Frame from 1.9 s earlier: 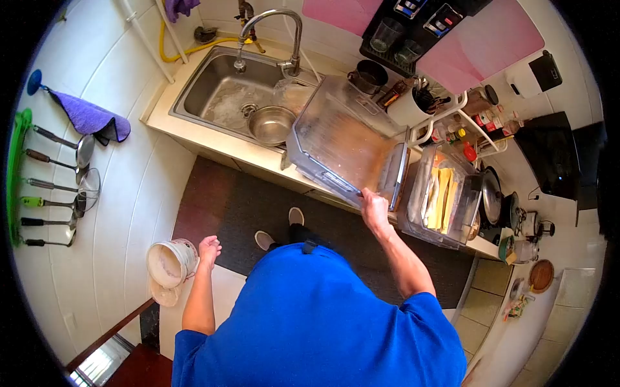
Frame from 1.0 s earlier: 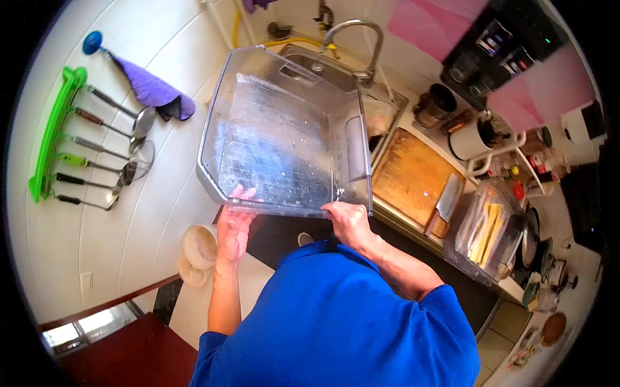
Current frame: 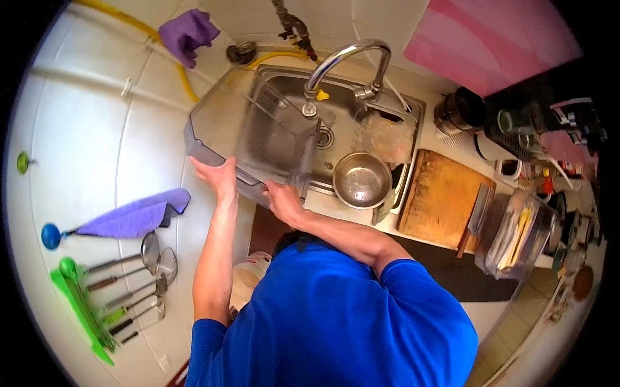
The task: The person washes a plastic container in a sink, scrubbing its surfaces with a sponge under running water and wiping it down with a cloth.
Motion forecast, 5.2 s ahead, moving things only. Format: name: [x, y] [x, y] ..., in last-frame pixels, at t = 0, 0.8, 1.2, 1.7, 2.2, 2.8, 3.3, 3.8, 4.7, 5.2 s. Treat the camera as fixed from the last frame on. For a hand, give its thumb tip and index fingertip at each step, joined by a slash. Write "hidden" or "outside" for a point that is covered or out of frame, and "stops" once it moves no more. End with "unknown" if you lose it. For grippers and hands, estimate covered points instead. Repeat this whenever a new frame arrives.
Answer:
clear plastic fridge drawer: [254, 140] [269, 125] [278, 132] [277, 131] [276, 131] [274, 130] [269, 126] [258, 116] [253, 112] [258, 118]
stainless steel bowl: [361, 180] [363, 181] [442, 193] [450, 196] stops
greenish dish cloth: [384, 206] [384, 206] [384, 206] [384, 206] [384, 206] [384, 206] [380, 191] [394, 192] [412, 185] [414, 193]
left hand: [232, 156]/[191, 160] [238, 136]/[206, 127] [246, 142]/[218, 142] [247, 150]/[220, 148] [247, 149]/[226, 147] [245, 145]/[225, 142] [234, 138]/[212, 131] [228, 127]/[198, 111] [236, 121]/[205, 100] [236, 128]/[205, 116]
right hand: [268, 193]/[268, 189] [376, 199]/[388, 198] [444, 216]/[447, 209] [434, 166]/[444, 162] [360, 109]/[363, 111] [360, 111]/[365, 113] [379, 205]/[391, 185] [399, 197]/[407, 190] [414, 195]/[420, 185] [335, 177]/[331, 171]

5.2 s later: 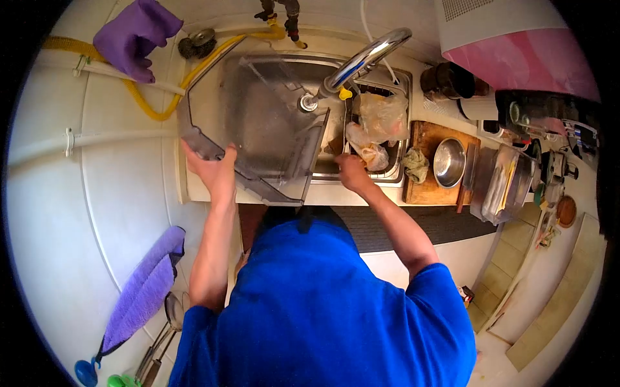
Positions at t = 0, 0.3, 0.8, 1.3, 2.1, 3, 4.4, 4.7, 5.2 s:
clear plastic fridge drawer: [254, 126] [232, 117] [240, 113] [239, 117] [275, 130] [270, 121] [267, 128] [266, 126] [264, 133]
long brown loofah sponge: hidden [336, 146] [328, 133] [337, 143] [313, 105] [241, 132] [296, 108] [284, 165] [297, 112]
left hand: [230, 146]/[183, 140] [213, 150]/[165, 144] [216, 148]/[175, 144] [211, 159]/[177, 156] [262, 169]/[234, 177] [236, 156]/[226, 132] stops
right hand: [343, 168]/[335, 161] [317, 154]/[319, 154] [320, 128]/[323, 130] [336, 159]/[336, 151] [313, 130]/[319, 126] [250, 152]/[245, 147] [294, 114]/[301, 107] [291, 175]/[285, 174] [298, 117]/[296, 111]

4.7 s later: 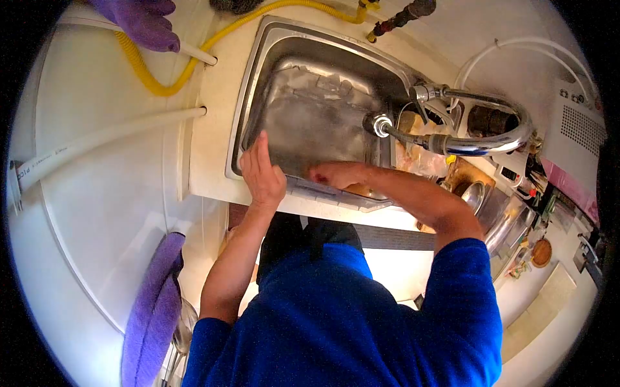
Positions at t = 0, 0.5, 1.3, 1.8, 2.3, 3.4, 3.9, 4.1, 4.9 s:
clear plastic fridge drawer: [318, 135] [313, 143] [317, 136] [320, 127] [323, 132] [381, 191] [384, 224] [373, 235] [333, 225]
long brown loofah sponge: [315, 174] [330, 105] [323, 101] [280, 72] [328, 164] [410, 214] [407, 222] [410, 221] [381, 212]
left hand: [270, 164]/[262, 133] [269, 164]/[262, 133] [272, 163]/[276, 154] [271, 161]/[274, 154] [280, 181]/[266, 170] [392, 191]/[375, 173] [381, 271]/[371, 282] [359, 279]/[347, 294] [335, 279]/[328, 288]
right hand: [321, 189]/[314, 185] [330, 111]/[328, 103] [310, 111]/[313, 100] [269, 77]/[276, 69] [317, 158]/[306, 146] [404, 208]/[419, 179] [398, 222]/[415, 198] [399, 226]/[415, 208] [390, 221]/[381, 216]

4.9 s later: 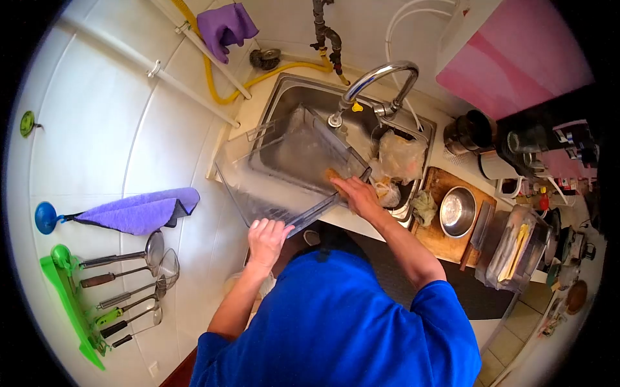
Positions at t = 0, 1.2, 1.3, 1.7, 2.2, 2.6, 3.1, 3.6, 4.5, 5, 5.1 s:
clear plastic fridge drawer: [291, 172] [286, 158] [283, 160] [285, 154] [294, 147] [296, 144] [294, 146] [282, 147] [281, 147] [285, 142] [287, 141]
long brown loofah sponge: [337, 181] [352, 160] [353, 163] [351, 175] [337, 154] [341, 156] [337, 149] [325, 120] [335, 151] [349, 170] [341, 160]
left hand: [291, 228]/[281, 230] [280, 226]/[285, 220] [275, 227]/[281, 220] [320, 195]/[329, 176] [328, 190]/[341, 180] [329, 191]/[343, 179] [323, 196]/[335, 187] [314, 202]/[335, 192] [312, 200]/[336, 191] [321, 189]/[334, 181] [322, 187]/[335, 178]
right hand: [350, 196]/[334, 179] [333, 136]/[329, 125] [335, 138]/[330, 129] [338, 159]/[338, 146] [323, 126]/[322, 119] [324, 129]/[324, 119] [319, 122]/[319, 114] [318, 105]/[318, 99] [337, 123]/[330, 123] [332, 145]/[331, 140] [326, 135]/[326, 129]

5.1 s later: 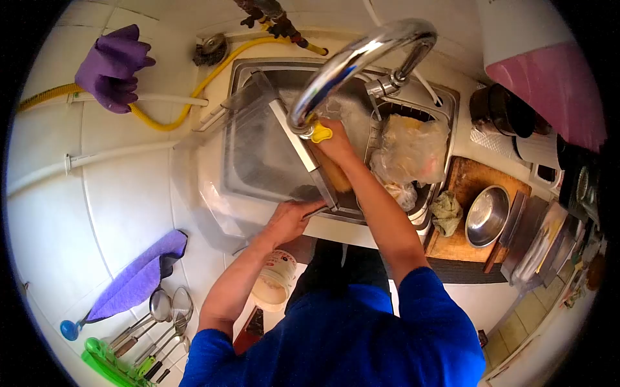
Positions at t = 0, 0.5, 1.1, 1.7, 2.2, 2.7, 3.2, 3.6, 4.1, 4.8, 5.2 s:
clear plastic fridge drawer: [252, 164] [257, 168] [259, 166] [257, 165] [260, 170] [267, 176] [263, 172] [263, 169] [259, 170] [254, 169] [249, 157]
long brown loofah sponge: [331, 168] [327, 161] [314, 140] [335, 179] [336, 181] [329, 165] [334, 170] [337, 174] [341, 178] [313, 151] [335, 182]
left hand: [309, 216]/[324, 201] [311, 217]/[326, 202] [306, 219]/[321, 205] [306, 220]/[321, 207] [303, 224]/[321, 209] [310, 220]/[320, 206] [311, 211]/[319, 197] [312, 209]/[323, 193] [307, 216]/[323, 200] [273, 238]/[276, 230] [293, 213]/[297, 207]
right hand: [304, 138]/[303, 129] [302, 128]/[299, 120] [298, 122]/[297, 112] [318, 157]/[314, 148] [311, 152]/[306, 139] [306, 141]/[303, 134] [315, 145]/[309, 141] [318, 147]/[313, 143] [316, 153]/[310, 143] [307, 190]/[313, 150] [327, 162]/[320, 161]

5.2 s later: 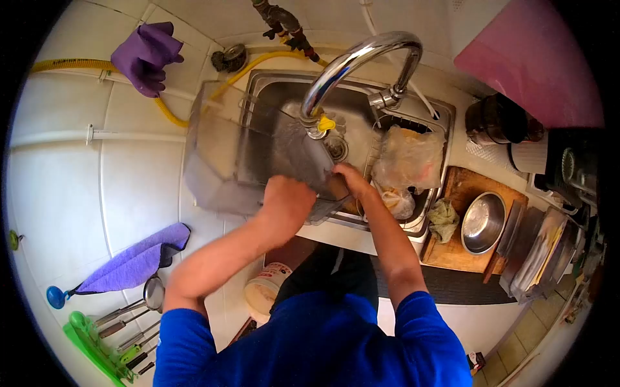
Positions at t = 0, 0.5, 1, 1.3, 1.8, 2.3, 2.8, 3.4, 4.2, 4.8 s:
clear plastic fridge drawer: [260, 155] [270, 151] [268, 134] [254, 150] [256, 154] [265, 146] [276, 149] [281, 152] [278, 147] [279, 144]
long brown loofah sponge: [337, 188] [336, 196] [333, 193] [332, 192] [338, 194] [338, 181] [336, 169] [354, 154] [354, 154] [338, 154]
left hand: [296, 204]/[301, 200] [314, 199]/[311, 193] [315, 197]/[316, 190] [295, 206]/[289, 197] [267, 216]/[254, 209] [287, 215]/[277, 204] [284, 206]/[279, 201] stops
right hand: [331, 167]/[325, 168] [318, 172]/[324, 164] [319, 170]/[323, 161] [322, 163]/[325, 159] [323, 161]/[325, 151] [320, 152]/[322, 136] [344, 144]/[352, 135] [329, 168]/[332, 149] [327, 139]/[328, 120] [326, 168]/[341, 147]

